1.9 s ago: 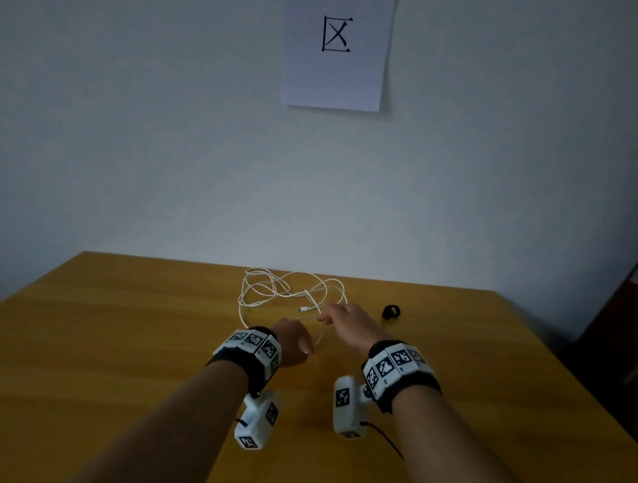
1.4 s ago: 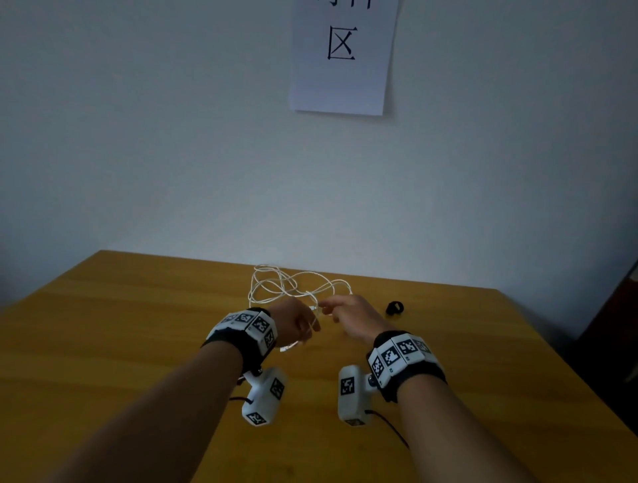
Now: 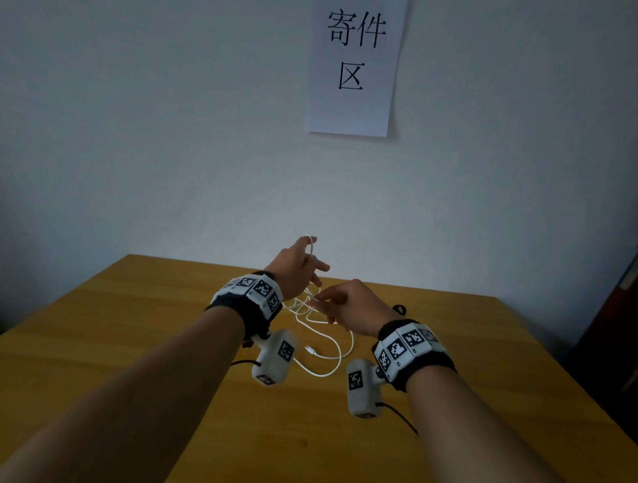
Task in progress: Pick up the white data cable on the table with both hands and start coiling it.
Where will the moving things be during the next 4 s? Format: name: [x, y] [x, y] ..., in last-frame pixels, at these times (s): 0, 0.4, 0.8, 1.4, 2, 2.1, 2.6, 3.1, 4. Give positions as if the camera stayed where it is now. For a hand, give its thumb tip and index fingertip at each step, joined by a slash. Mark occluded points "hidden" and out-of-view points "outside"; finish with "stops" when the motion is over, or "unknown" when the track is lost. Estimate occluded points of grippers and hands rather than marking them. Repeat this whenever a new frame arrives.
white data cable: [314, 317] [320, 316] [320, 312] [330, 302] [316, 330] [317, 327] [324, 327] [336, 358] [336, 362]
left hand: [312, 255]/[316, 239] [330, 273]/[320, 299] [317, 247]/[306, 261] [341, 237]/[348, 244] [346, 277]/[306, 272] [343, 275]/[309, 281] [326, 267]/[314, 273] [314, 215]/[317, 220] [322, 233]/[339, 241]
right hand: [312, 297]/[311, 300] [323, 286]/[335, 285] [351, 275]/[347, 292] [328, 298]/[322, 301] [340, 294]/[328, 289] [338, 289]/[330, 283] [343, 271]/[341, 278] [348, 268]/[339, 299] [333, 307]/[333, 327]

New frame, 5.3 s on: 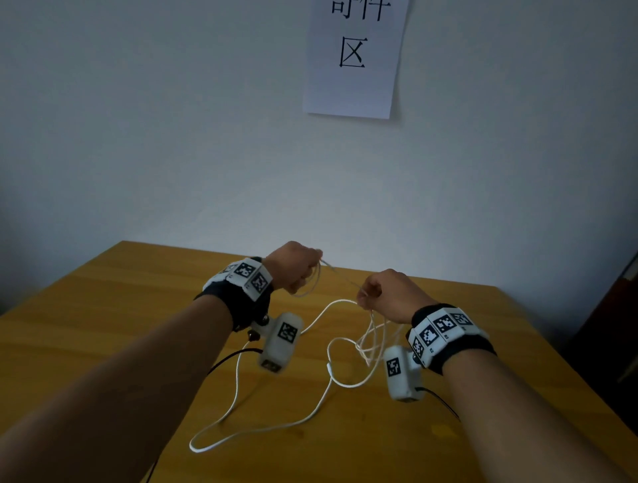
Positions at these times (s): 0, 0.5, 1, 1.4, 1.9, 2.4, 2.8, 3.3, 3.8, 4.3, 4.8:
white data cable: [344, 341] [350, 322] [348, 322] [350, 323] [357, 325] [358, 321] [342, 309] [339, 289] [328, 315] [330, 310] [333, 311]
left hand: [319, 252]/[306, 262] [314, 225]/[310, 238] [337, 229]/[348, 242] [336, 227]/[339, 239] [319, 267]/[312, 269] [339, 258]/[320, 275] [337, 233]/[327, 249] [329, 207]/[329, 219] [342, 256]/[319, 264] [347, 266]/[322, 285] [333, 250]/[325, 264]
right hand: [359, 302]/[360, 301] [354, 290]/[357, 285] [340, 271]/[341, 293] [332, 290]/[326, 291] [335, 280]/[334, 288] [342, 265]/[345, 281] [346, 274]/[340, 290] [334, 303]/[343, 322] [318, 290]/[335, 308] [344, 270]/[344, 279] [347, 255]/[339, 268]

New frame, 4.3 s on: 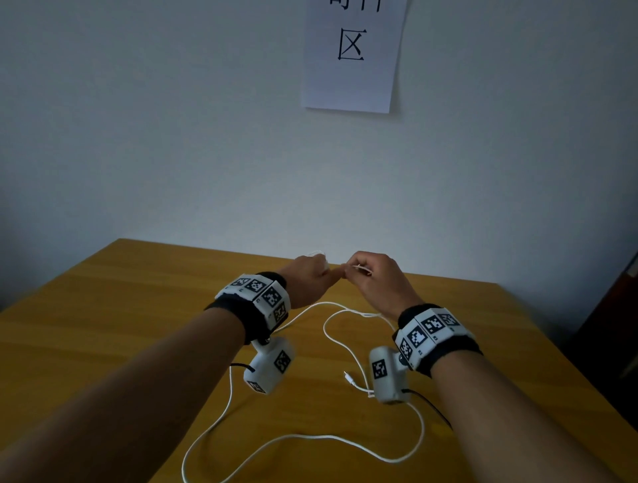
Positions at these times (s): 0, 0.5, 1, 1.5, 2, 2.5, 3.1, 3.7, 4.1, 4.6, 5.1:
white data cable: [329, 309] [331, 309] [333, 275] [321, 300] [321, 313] [327, 293] [329, 277] [300, 292] [308, 293] [315, 315] [318, 317]
left hand: [346, 264]/[321, 283] [331, 248]/[323, 262] [332, 218]/[332, 228] [326, 253]/[316, 260] [317, 269]/[297, 280] [331, 248]/[316, 260] [330, 226]/[348, 238] [336, 253]/[308, 268] [347, 257]/[326, 283] [328, 267]/[319, 285] [319, 290]/[317, 286]
right hand: [343, 268]/[343, 277] [346, 252]/[338, 266] [321, 287]/[318, 284] [319, 294]/[316, 294] [328, 282]/[333, 294] [349, 259]/[340, 276] [319, 298]/[316, 285] [322, 296]/[318, 311] [321, 301]/[313, 317] [319, 308]/[317, 315] [321, 298]/[323, 299]

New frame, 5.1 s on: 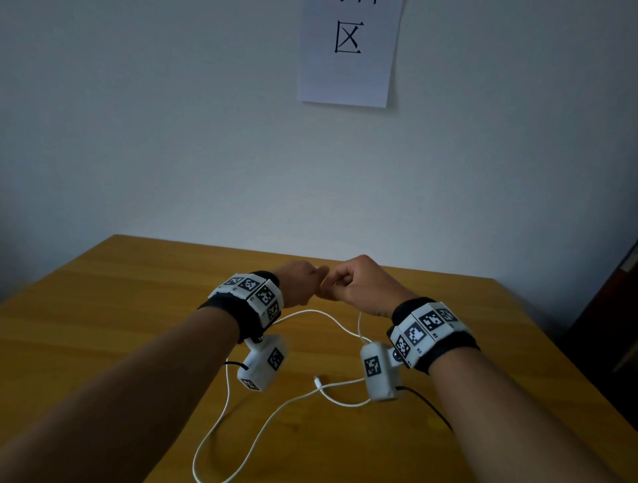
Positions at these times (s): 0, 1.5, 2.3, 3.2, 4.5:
white data cable: [314, 312] [303, 254] [346, 287] [340, 298] [320, 269]
left hand: [315, 285]/[313, 281] [328, 268]/[314, 261] [290, 260]/[273, 277] [288, 289]/[273, 302] [322, 227]/[324, 246]
right hand: [317, 292]/[320, 293] [326, 319]/[314, 292] [380, 259]/[399, 297] [392, 259]/[398, 283] [324, 288]/[315, 299]

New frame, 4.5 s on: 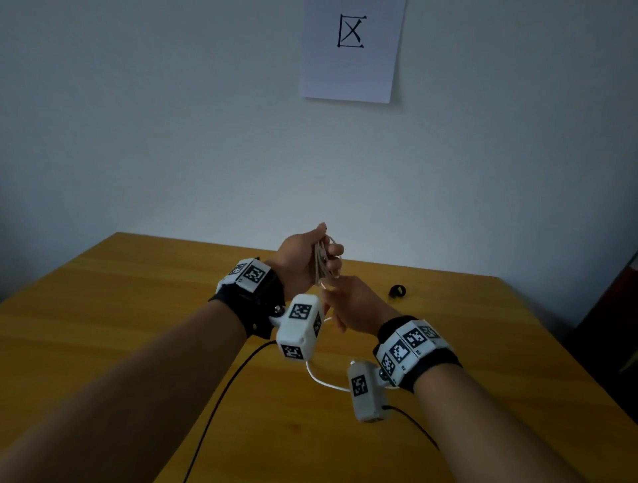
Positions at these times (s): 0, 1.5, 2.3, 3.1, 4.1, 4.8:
white data cable: [322, 267] [329, 265] [302, 255] [330, 298] [302, 251] [332, 299]
left hand: [324, 225]/[325, 244] [324, 225]/[316, 248] [329, 260]/[314, 272] [337, 270]/[313, 282] [333, 262]/[317, 279] [343, 268]/[313, 287]
right hand: [325, 287]/[316, 298] [343, 270]/[333, 281] [313, 303]/[313, 301] [345, 263]/[340, 274] [322, 294]/[316, 303] [348, 270]/[343, 282]

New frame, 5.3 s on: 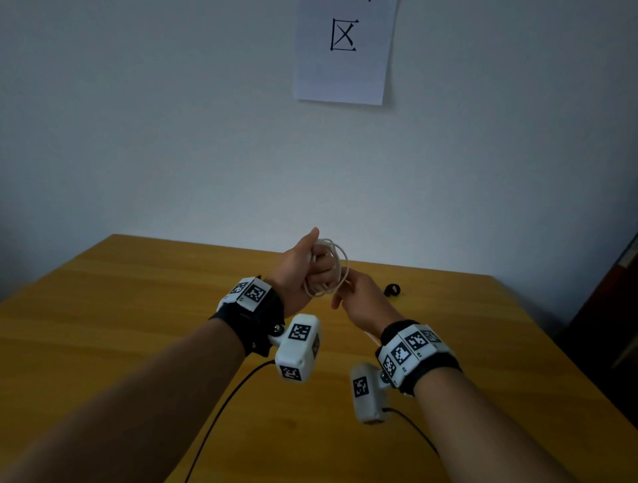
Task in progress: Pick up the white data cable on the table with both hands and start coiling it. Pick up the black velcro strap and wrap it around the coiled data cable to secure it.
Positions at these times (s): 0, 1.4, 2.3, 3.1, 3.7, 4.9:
white data cable: [326, 267] [312, 290] [316, 280] [331, 279] [339, 272] [331, 271]
left hand: [318, 231]/[317, 256] [322, 266]/[301, 301] [303, 247]/[290, 275] [323, 251]/[318, 275] [334, 268]/[339, 281] [326, 272]/[330, 279]
right hand: [339, 278]/[323, 282] [339, 274]/[329, 279] [337, 279]/[321, 284] [336, 281]/[334, 282] [346, 276]/[347, 278] [379, 264]/[380, 274]

